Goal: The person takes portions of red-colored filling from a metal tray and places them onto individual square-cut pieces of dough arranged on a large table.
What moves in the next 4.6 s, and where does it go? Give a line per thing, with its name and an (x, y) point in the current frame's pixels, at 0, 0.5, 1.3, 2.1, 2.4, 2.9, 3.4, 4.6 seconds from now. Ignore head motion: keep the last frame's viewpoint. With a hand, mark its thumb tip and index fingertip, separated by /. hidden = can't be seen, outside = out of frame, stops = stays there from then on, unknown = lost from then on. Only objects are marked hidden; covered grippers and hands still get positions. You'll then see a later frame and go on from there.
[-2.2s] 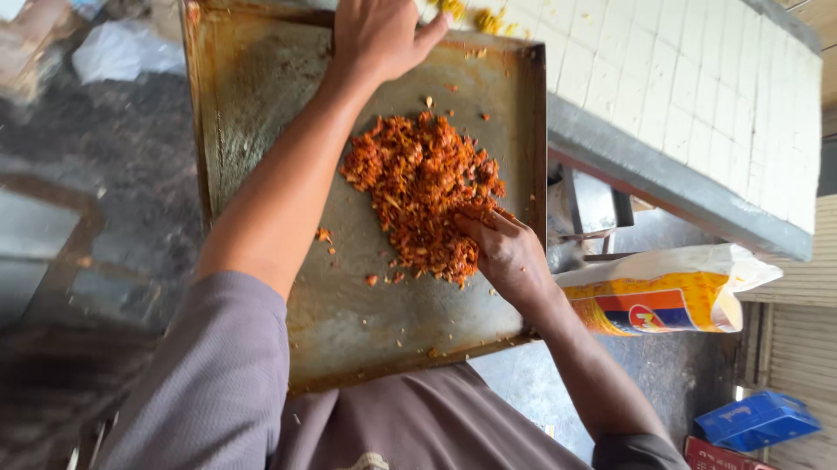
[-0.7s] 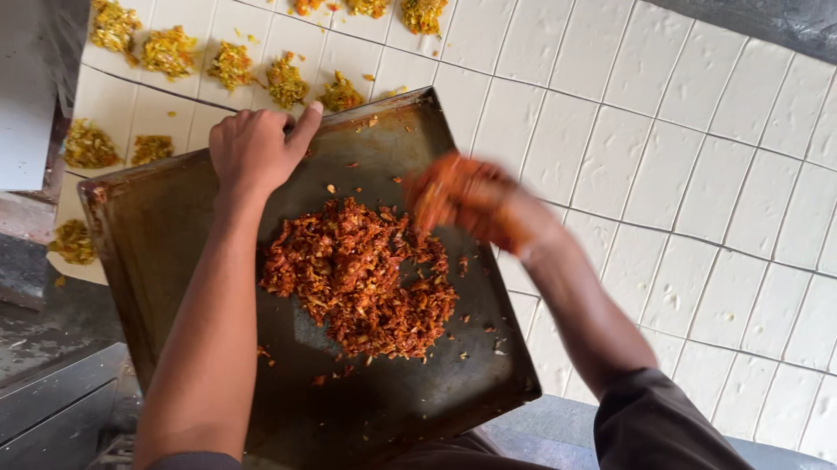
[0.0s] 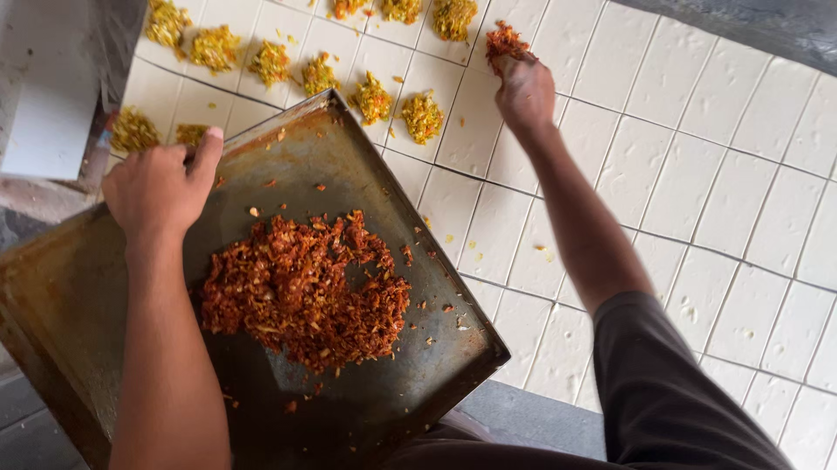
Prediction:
metal baking tray: (255, 326) (248, 311) (233, 313) (239, 289) (235, 310) (216, 309) (197, 308) (206, 320)
red shredded filling: (506, 47) (521, 42) (493, 108) (235, 349) (222, 377) (224, 346) (235, 310) (469, 129)
left hand: (215, 142)/(190, 176) (203, 133)/(180, 173) (134, 160)/(121, 202) (108, 115)/(113, 152) (129, 147)/(130, 187) unknown
right hand: (514, 69)/(497, 56) (531, 71)/(516, 61) (475, 131)/(476, 111) (212, 320)/(173, 285) (220, 347)/(176, 326) (256, 331)/(210, 321) (280, 280)/(239, 270) (474, 152)/(463, 142)

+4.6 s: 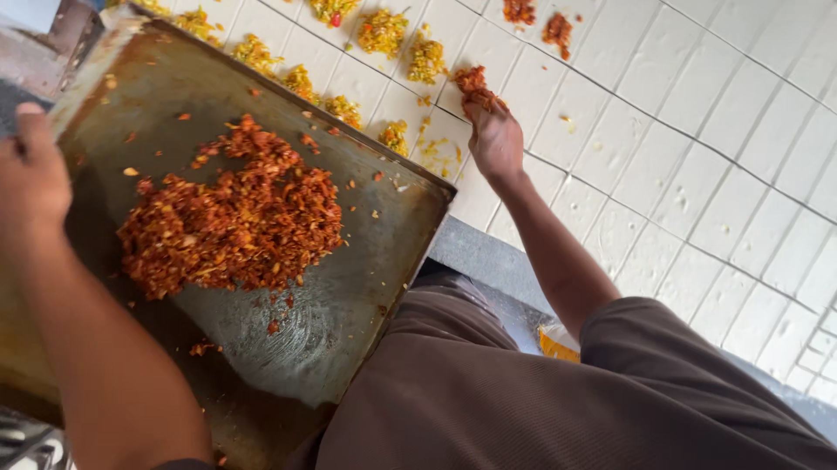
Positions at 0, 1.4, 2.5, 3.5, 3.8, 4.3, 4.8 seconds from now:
metal baking tray: (183, 261) (199, 228) (194, 209) (168, 249) (223, 239) (244, 247) (244, 244)
red shredded filling: (476, 89) (478, 180) (500, 97) (203, 250) (280, 232) (387, 181) hidden
left hand: (36, 119)/(39, 148) (36, 91)/(46, 84) (39, 70)/(37, 92) (90, 70)/(94, 103) (156, 65)/(158, 105) (192, 66)/(188, 103) (175, 84)/(162, 115)
right hand: (479, 115)/(468, 104) (493, 189)/(480, 172) (508, 121)/(490, 105) (272, 266)/(223, 255) (292, 249)/(274, 223) (411, 150)/(379, 164) outside

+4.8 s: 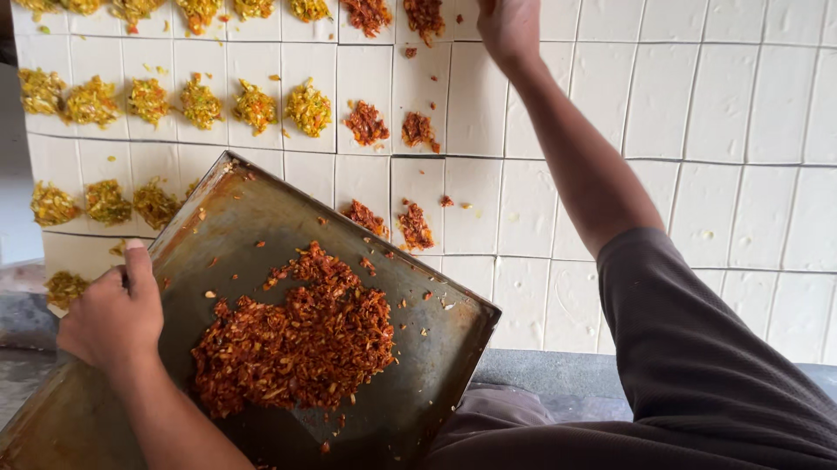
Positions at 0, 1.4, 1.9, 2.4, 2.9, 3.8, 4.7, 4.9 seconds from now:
metal baking tray: (249, 372) (199, 427) (256, 376) (225, 366) (238, 377) (255, 371) (230, 359) (240, 360)
red shredded filling: hidden (457, 194) (262, 436) (254, 382) (296, 262) (494, 210) (446, 157) (435, 143)
left hand: (136, 259)/(134, 286) (19, 349)/(39, 369) (104, 273)/(113, 278) (79, 268)/(99, 289) (74, 293)/(88, 320) (89, 303)/(103, 309) (85, 277)/(77, 282) (82, 275)/(89, 297)
right hand: outside (442, 216)/(450, 208) (225, 439)/(178, 421) (274, 381)/(277, 369) (298, 255)/(273, 246) (486, 217)/(476, 204) (457, 143)/(450, 140) (437, 127)/(430, 119)

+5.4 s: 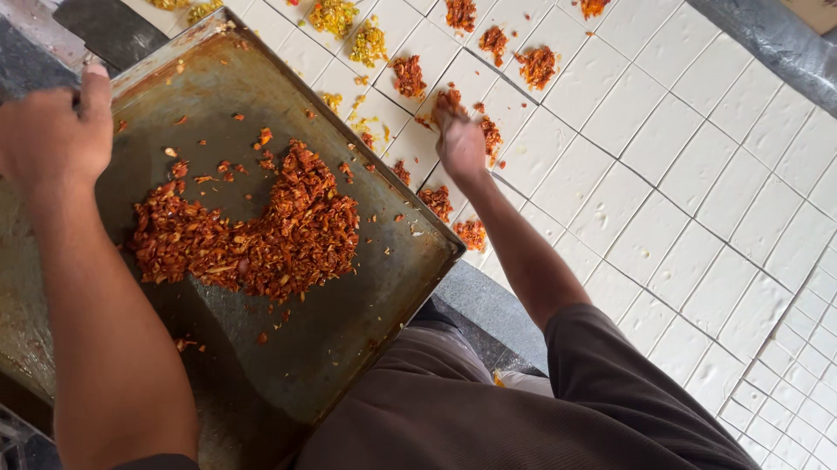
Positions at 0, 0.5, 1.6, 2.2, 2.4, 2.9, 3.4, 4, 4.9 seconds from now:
metal baking tray: (183, 261) (211, 270) (185, 284) (176, 253) (218, 220) (234, 222) (287, 253) (274, 266) (264, 239)
red shredded filling: (449, 104) (491, 104) (497, 62) (257, 225) (271, 222) (262, 245) (370, 227) (594, 40) (627, 50)
left hand: (92, 85)/(83, 117) (123, 112)/(106, 145) (33, 144)/(24, 166) (79, 58)/(64, 111) (166, 8)/(141, 48) (232, 19)/(208, 55) (303, 63)/(279, 94) (243, 90)/(219, 131) (244, 68)/(217, 108)
right hand: (460, 128)/(441, 112) (490, 109)/(486, 100) (512, 84)/(501, 92) (487, 78)/(477, 74) (302, 216)/(304, 165) (307, 256)/(292, 237) (373, 233)/(368, 206) (595, 23)/(589, 23) (611, 80)/(607, 68)

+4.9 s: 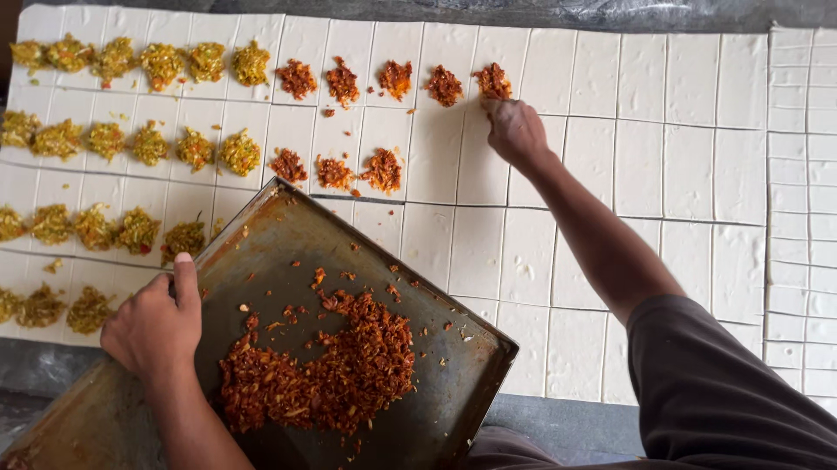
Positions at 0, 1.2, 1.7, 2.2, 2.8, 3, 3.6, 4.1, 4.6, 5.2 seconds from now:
metal baking tray: (262, 392) (261, 379) hidden hidden (306, 368) (298, 375) (281, 392) (268, 394) (256, 395) (260, 369)
red shredded filling: (493, 84) (414, 66) (371, 193) (294, 415) (294, 436) (276, 461) (306, 422) (324, 393) (457, 170) (482, 186)
left hand: (183, 262)/(177, 302) (175, 254)/(167, 285) unknown
right hand: (493, 113)/(486, 103) (419, 82)/(416, 96) (270, 322)/(252, 280) (257, 433)/(224, 399) (296, 458)/(277, 430) outside/(250, 458) (312, 445)/(299, 423) (343, 380)/(323, 355) (454, 162)/(448, 162) (474, 182)/(472, 181)

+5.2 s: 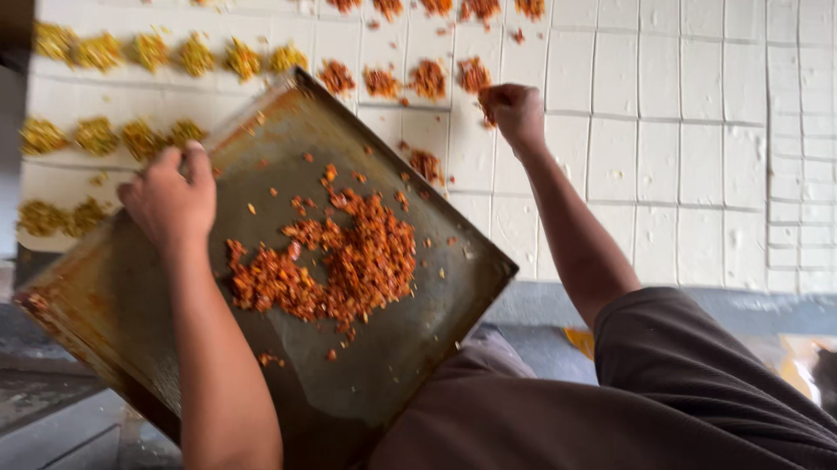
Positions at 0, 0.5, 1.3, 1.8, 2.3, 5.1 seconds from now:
metal baking tray: (268, 287) (265, 287) (266, 327) (313, 327) (315, 329) (294, 320)
red shredded filling: (489, 102) (498, 144) (343, 297) (359, 369) (353, 356) (591, 273)
left hand: (192, 147)/(188, 165) (190, 157)/(187, 168) (202, 183)/(198, 183) (286, 174)/(277, 165) (266, 187)/(263, 191) (253, 199)/(247, 181)
right hand: (482, 97)/(479, 96) (506, 160)/(495, 152) (558, 266)/(551, 252) (325, 399)/(307, 361) (351, 404)/(339, 378) (573, 281)/(589, 263)

